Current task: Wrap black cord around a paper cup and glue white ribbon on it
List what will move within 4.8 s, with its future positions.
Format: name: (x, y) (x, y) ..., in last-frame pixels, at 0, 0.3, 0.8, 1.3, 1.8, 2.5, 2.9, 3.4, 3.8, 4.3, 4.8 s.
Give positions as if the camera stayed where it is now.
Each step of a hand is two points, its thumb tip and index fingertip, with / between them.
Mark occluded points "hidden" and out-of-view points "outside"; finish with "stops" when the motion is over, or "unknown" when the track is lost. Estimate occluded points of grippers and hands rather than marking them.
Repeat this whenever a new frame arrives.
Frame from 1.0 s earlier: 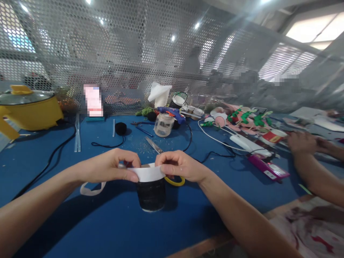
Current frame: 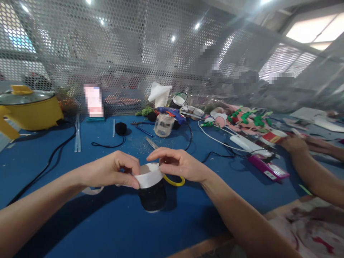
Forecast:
paper cup wrapped in black cord: (152, 189) (147, 179) (148, 181) (157, 169) (155, 186) (155, 216) (157, 215) (145, 170) (149, 177) (149, 174) (152, 174)
long white ribbon: (92, 191) (93, 192) (92, 173) (104, 177) (137, 172) (129, 192) (128, 189) (94, 168) (132, 170) (133, 171) (98, 166)
left hand: (143, 186)/(134, 188) (145, 175)/(136, 177) (147, 179)/(142, 178) (140, 166)/(131, 166) (140, 172)/(128, 171) (135, 227)/(153, 178) (139, 222)/(152, 183) (148, 180)/(141, 167) (144, 178)/(139, 168) (140, 174)/(140, 169) (145, 178)/(144, 177)
right hand: (159, 168)/(150, 162) (158, 160)/(148, 158) (146, 174)/(150, 178) (164, 158)/(168, 164) (169, 170)/(173, 177) (179, 196)/(176, 199) (177, 192)/(166, 192) (149, 178)/(144, 175) (154, 167)/(155, 174) (152, 173)/(159, 174) (148, 184)/(147, 176)

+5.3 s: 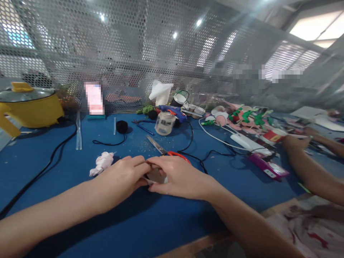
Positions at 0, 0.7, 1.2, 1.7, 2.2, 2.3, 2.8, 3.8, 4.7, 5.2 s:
paper cup wrapped in black cord: (156, 176) (157, 171) (157, 171) (158, 171) (157, 172) (157, 172) (157, 173) (158, 165) (159, 162) (160, 177)
long white ribbon: (102, 163) (142, 169) (141, 172) (97, 160) (97, 160) (98, 160) (98, 159) (95, 155) (98, 158) (100, 159)
left hand: (144, 177)/(152, 174) (139, 161)/(137, 169) (132, 168)/(124, 176) (146, 176)/(139, 177) (148, 169)/(147, 170) (149, 168)/(148, 169) (150, 166)/(149, 166) (144, 156)/(142, 159) (145, 163)/(147, 171) (149, 175)/(148, 183)
right hand: (151, 188)/(148, 173) (155, 182)/(149, 164) (156, 182)/(150, 164) (156, 182)/(150, 164) (155, 184)/(149, 165) (155, 184)/(149, 165) (155, 184)/(150, 168) (170, 140)/(162, 136) (156, 164)/(152, 140) (156, 167)/(149, 163)

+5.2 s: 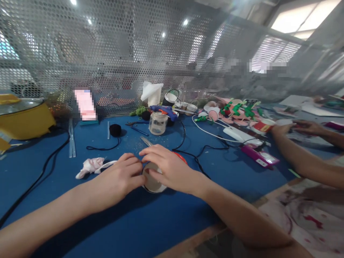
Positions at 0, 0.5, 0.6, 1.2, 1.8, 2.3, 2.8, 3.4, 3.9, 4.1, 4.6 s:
paper cup wrapped in black cord: (153, 178) (150, 174) (147, 171) (146, 171) (147, 174) (148, 174) (148, 171) (155, 169) (154, 167) (147, 161) (144, 171)
left hand: (142, 178)/(143, 186) (140, 175)/(142, 181) (139, 175)/(140, 180) (137, 176)/(142, 182) (141, 173)/(142, 180) (144, 172)/(144, 178) (144, 179)/(145, 183) (136, 170)/(139, 174) (133, 170)/(138, 173) (136, 166)/(139, 169) (139, 168)/(140, 167)
right hand: (149, 169)/(142, 165) (143, 181)/(146, 175) (143, 181)/(145, 178) (145, 180)/(143, 177) (144, 180)/(146, 178) (145, 179)/(148, 175) (146, 179)/(146, 176) (164, 160)/(145, 146) (161, 154)/(145, 144) (156, 158)/(149, 145) (141, 171)/(144, 173)

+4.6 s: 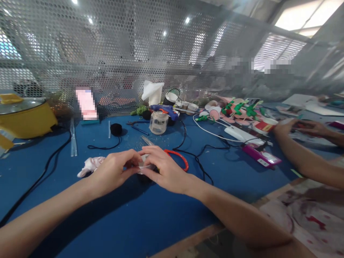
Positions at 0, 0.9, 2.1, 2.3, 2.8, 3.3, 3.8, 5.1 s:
paper cup wrapped in black cord: (145, 169) (143, 170) (131, 160) stops
long white ribbon: (91, 166) (86, 169) (82, 171) (81, 171) (76, 181) (95, 170) (108, 169) (103, 168)
scissors with red and yellow handles: (162, 150) (162, 150) (162, 150) (162, 150) (162, 150) (162, 150) (162, 150) (157, 164)
left hand: (140, 167)/(141, 166) (140, 162)/(134, 169) (136, 153)/(138, 156) (133, 152)/(137, 153) (124, 152)/(125, 136) unknown
right hand: (141, 170)/(144, 172) (138, 160)/(141, 162) (132, 158)/(134, 153) (131, 153)/(129, 150) (125, 134)/(120, 136) (133, 121)/(129, 123) (143, 141)/(141, 134) (182, 173)/(152, 168)

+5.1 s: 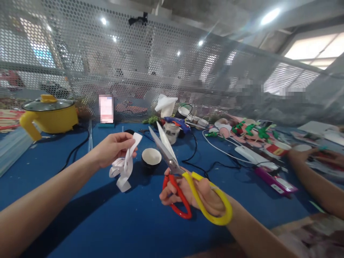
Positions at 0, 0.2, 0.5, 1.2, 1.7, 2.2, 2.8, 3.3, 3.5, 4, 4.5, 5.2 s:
long white ribbon: (123, 166) (121, 167) (121, 167) (121, 168) (119, 169) (119, 168) (119, 170) (116, 168) (116, 167) (122, 171) (137, 114) (142, 123)
short white ribbon strip: hidden hidden hidden hidden hidden hidden hidden (135, 179) (144, 191) (151, 195) (146, 187) (166, 164)
scissors with red and yellow handles: (176, 168) (173, 168) (172, 172) (166, 171) (166, 172) (181, 171) (179, 188) stops
left hand: (137, 141)/(133, 143) (135, 140)/(132, 144) (134, 141)/(133, 144) (141, 149)/(138, 155) (140, 148)/(137, 155) (140, 150)/(139, 154) (141, 154)/(140, 155) (136, 154)/(139, 148) (130, 148)/(133, 152) (120, 171)/(124, 167) (142, 110)/(135, 111) (167, 174)/(163, 163)
right hand: (201, 180)/(168, 173) (197, 173)/(168, 176) (196, 173)/(166, 179) (191, 165)/(160, 181) (180, 163)/(160, 183) (178, 177)/(178, 173) (142, 162)/(143, 151) (145, 162)/(149, 166) (150, 178)/(156, 183) (159, 185)/(166, 192) (154, 192)/(163, 198) (166, 169)/(166, 165)

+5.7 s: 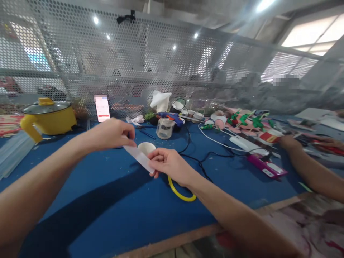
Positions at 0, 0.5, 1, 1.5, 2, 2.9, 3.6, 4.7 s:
paper cup wrapped in black cord: (147, 152) (147, 152) (147, 152) (140, 144) stops
short white ribbon strip: (140, 158) (149, 161) (152, 156) (141, 146) (141, 149) (140, 149) (141, 149) (126, 134)
scissors with red and yellow handles: (173, 182) (173, 182) (173, 182) (173, 182) (173, 182) (173, 182) (171, 165) (155, 155)
left hand: (137, 145)/(132, 143) (148, 129)/(144, 129) (148, 156)/(139, 165) (143, 148)/(133, 149) (146, 155)/(140, 160) (139, 147)/(134, 154) (143, 158)/(141, 161) (128, 133)/(125, 138)
right hand: (148, 163)/(149, 161) (152, 169)/(155, 170) (155, 164)/(156, 166) (144, 152)/(145, 155) (144, 155)/(145, 156) (150, 155)/(150, 151) (178, 177)/(176, 169) (156, 170)/(150, 161)

